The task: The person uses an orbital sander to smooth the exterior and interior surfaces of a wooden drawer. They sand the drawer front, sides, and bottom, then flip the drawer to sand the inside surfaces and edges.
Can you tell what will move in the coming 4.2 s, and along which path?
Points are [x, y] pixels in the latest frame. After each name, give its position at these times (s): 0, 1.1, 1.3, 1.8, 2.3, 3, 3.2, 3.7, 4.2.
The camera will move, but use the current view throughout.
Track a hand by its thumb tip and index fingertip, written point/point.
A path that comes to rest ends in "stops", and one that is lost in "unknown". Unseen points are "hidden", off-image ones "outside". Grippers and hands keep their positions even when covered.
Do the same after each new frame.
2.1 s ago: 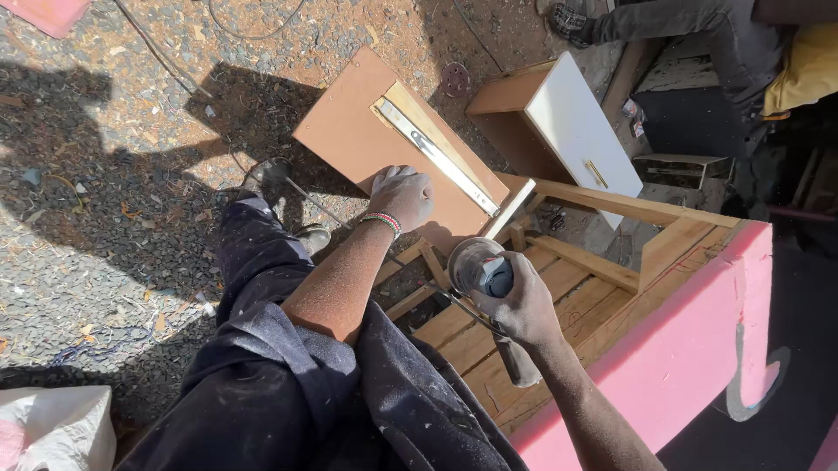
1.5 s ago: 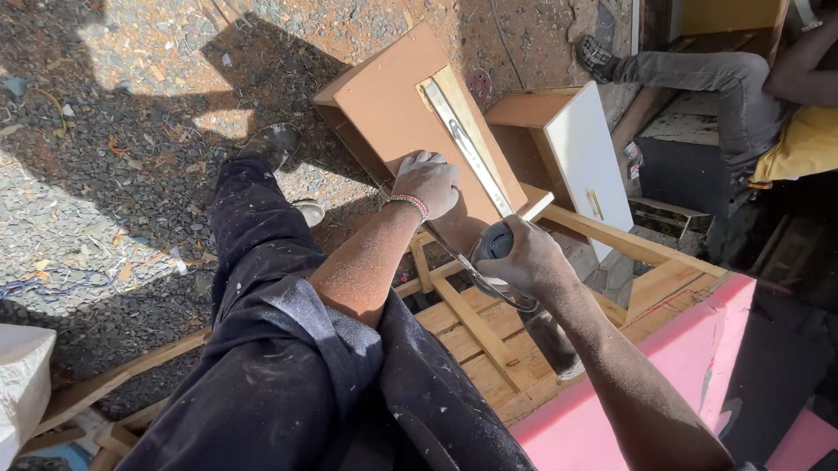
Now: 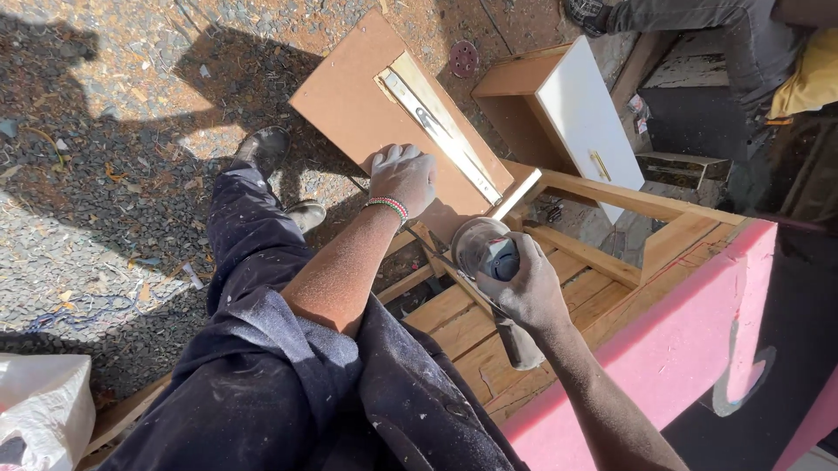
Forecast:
orbital sander: [488, 256] [537, 189] [550, 173] [544, 218] [518, 224] [506, 249] [500, 267] [512, 258] [525, 254]
brown drawer with white front and metal slide: [406, 131] [401, 131] [401, 129] [402, 129] [403, 128] [406, 137] [400, 137] [409, 134] [433, 133]
left hand: [429, 176]/[427, 179] [429, 182]/[429, 181] [428, 182]/[428, 181] [427, 183]/[427, 181] [422, 182]/[422, 182] [406, 178]/[409, 177] [403, 178]/[403, 174] [460, 168]/[451, 164] [493, 183]/[492, 177]
right hand: [474, 278]/[505, 240] [516, 193]/[549, 160] [532, 178]/[565, 145] [531, 224]/[565, 197] [510, 237]/[542, 215] [497, 265]/[526, 249] [485, 282]/[514, 265] [502, 271]/[523, 263] [513, 262]/[529, 263]

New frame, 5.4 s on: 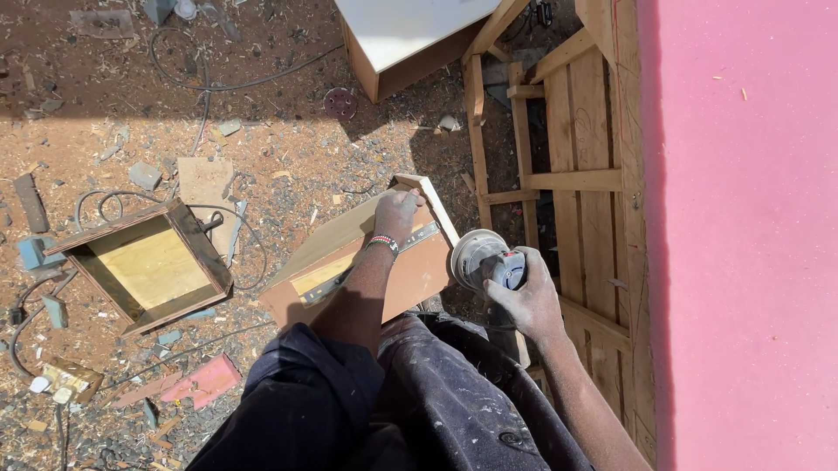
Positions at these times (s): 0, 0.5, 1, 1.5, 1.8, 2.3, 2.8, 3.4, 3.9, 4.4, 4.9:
orbital sander: [490, 264] [480, 258] [476, 263] [480, 259] [481, 258] [478, 243] [422, 201] [407, 183] [393, 176] [394, 190] [385, 179]
brown drawer with white front and metal slide: [360, 259] [357, 259] [355, 261] [354, 257] [357, 258] [354, 272] [352, 278] [355, 266] [353, 259] [345, 267] [345, 262]
left hand: [418, 189]/[424, 200] [433, 213]/[433, 208] [429, 210]/[430, 209] [430, 214]/[434, 208] [424, 206]/[422, 190] [393, 216]/[398, 208] [395, 259]/[405, 273] [396, 245]/[402, 241] [387, 234]/[394, 229] stops
right hand: [485, 284]/[510, 252] [475, 279]/[500, 245] [471, 284]/[496, 250] [474, 281]/[501, 248] [472, 279]/[502, 246] [470, 260]/[501, 225] [423, 226]/[420, 170] [392, 209]/[370, 174] [379, 201]/[364, 167] [385, 220]/[367, 179] [371, 208]/[351, 168]

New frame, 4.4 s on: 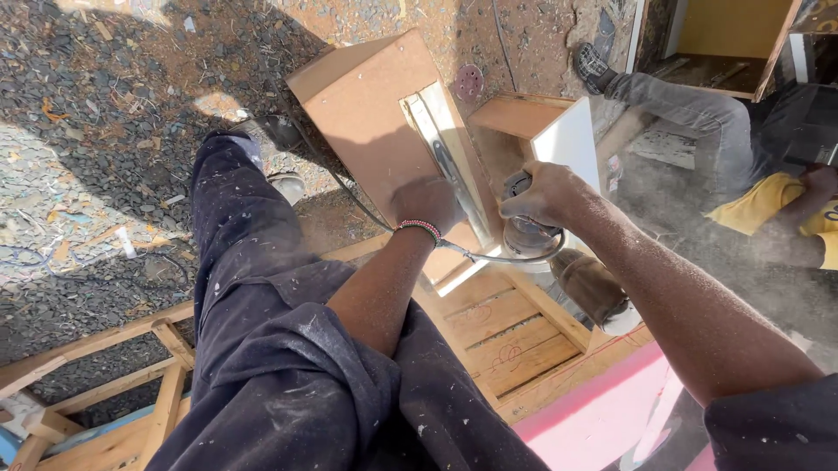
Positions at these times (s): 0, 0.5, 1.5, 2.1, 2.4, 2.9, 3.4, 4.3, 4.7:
orbital sander: [528, 220] [537, 209] [550, 216] [550, 241] [546, 249] [471, 313] [527, 287] [479, 318] [483, 313]
brown drawer with white front and metal slide: [393, 147] [399, 146] [403, 150] [405, 172] [404, 171] [417, 181] [415, 175] [430, 166] [432, 166]
left hand: [449, 203]/[447, 204] [448, 202]/[444, 205] [444, 210]/[437, 211] [452, 225]/[433, 241] [452, 229]/[428, 238] [453, 207]/[415, 240] [449, 198]/[407, 230] [475, 219]/[472, 220] [487, 230]/[480, 226]
right hand: [500, 214]/[520, 181] [509, 196]/[532, 164] [529, 207]/[555, 170] [541, 247]/[572, 219] [533, 257]/[570, 234] [451, 337]/[486, 317] [516, 295]/[541, 294] [477, 332]/[486, 337] [479, 323]/[491, 329]

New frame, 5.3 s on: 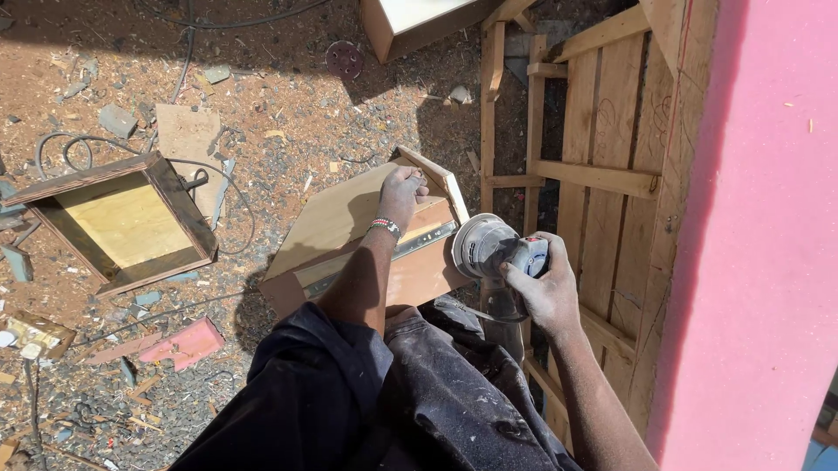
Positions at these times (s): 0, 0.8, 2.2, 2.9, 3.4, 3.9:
orbital sander: [498, 253] [495, 246] [416, 142] [410, 141] [419, 173] [410, 166]
brown drawer with white front and metal slide: [364, 241] [364, 241] [344, 257] stops
left hand: [418, 173]/[423, 174] [431, 183]/[442, 173] [377, 205]/[388, 213] [365, 207]/[384, 214] [361, 201]/[381, 207] [359, 196]/[379, 202]
right hand: [503, 266]/[530, 240] [498, 262]/[526, 235] [393, 168]/[368, 128] [388, 164]/[375, 129] [389, 198]/[374, 157] [388, 195]/[370, 144]

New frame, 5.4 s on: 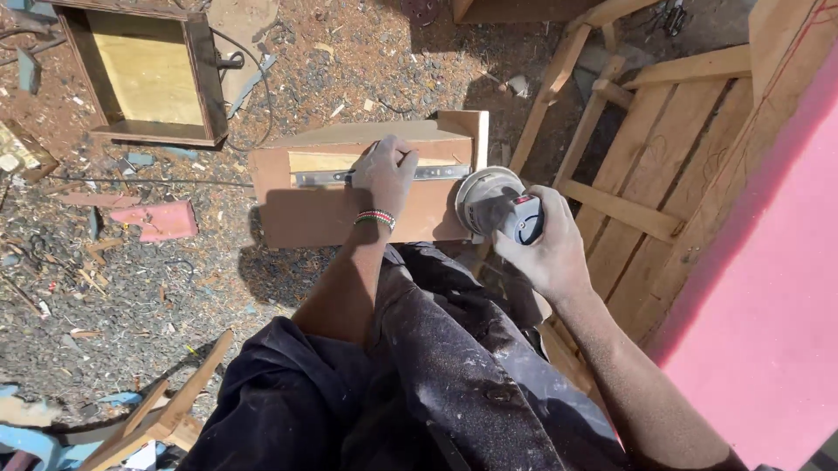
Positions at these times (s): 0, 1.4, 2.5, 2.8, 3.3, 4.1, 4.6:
orbital sander: [503, 209] [486, 251] [478, 249] [437, 242] [433, 244] [346, 254] [295, 259]
brown drawer with white front and metal slide: [367, 183] [371, 170] [367, 168] [374, 172] [374, 186] [387, 183] [379, 179]
left hand: [416, 151]/[409, 152] [454, 174]/[438, 138] [438, 142]/[438, 131] [433, 140]/[436, 130] [289, 181]/[260, 150] [269, 226]/[284, 213] [257, 205]/[259, 175]
right hand: [494, 235]/[524, 193] [462, 272]/[505, 254] [452, 278]/[493, 245] [400, 269]/[438, 234] [403, 266]/[444, 235] [320, 281]/[362, 247] [259, 278]/[304, 252]

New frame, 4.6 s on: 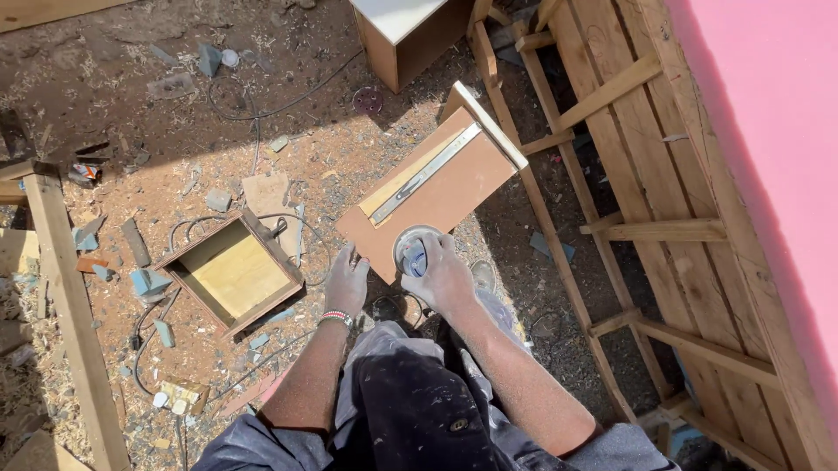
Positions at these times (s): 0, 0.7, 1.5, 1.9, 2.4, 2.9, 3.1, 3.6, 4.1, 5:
orbital sander: [416, 253] [495, 181] [493, 176] [444, 225] [420, 222] [463, 184] [439, 205] [393, 250] [431, 219] [399, 249]
left hand: [366, 259]/[353, 245] [401, 270]/[395, 250] [404, 265]/[406, 253] [384, 257]/[388, 244] [369, 259]/[366, 238] [371, 259]/[371, 234] [369, 257]/[369, 232] [377, 230]/[371, 228] [386, 237]/[379, 231] [344, 247]/[344, 241]
right hand: [403, 280]/[419, 246] [485, 187]/[517, 171] [483, 183]/[514, 167] [431, 249]/[453, 220] [404, 246]/[428, 216] [457, 199]/[481, 170] [433, 228]/[453, 194] [383, 277]/[398, 243] [426, 239]/[448, 206] [392, 278]/[406, 238]

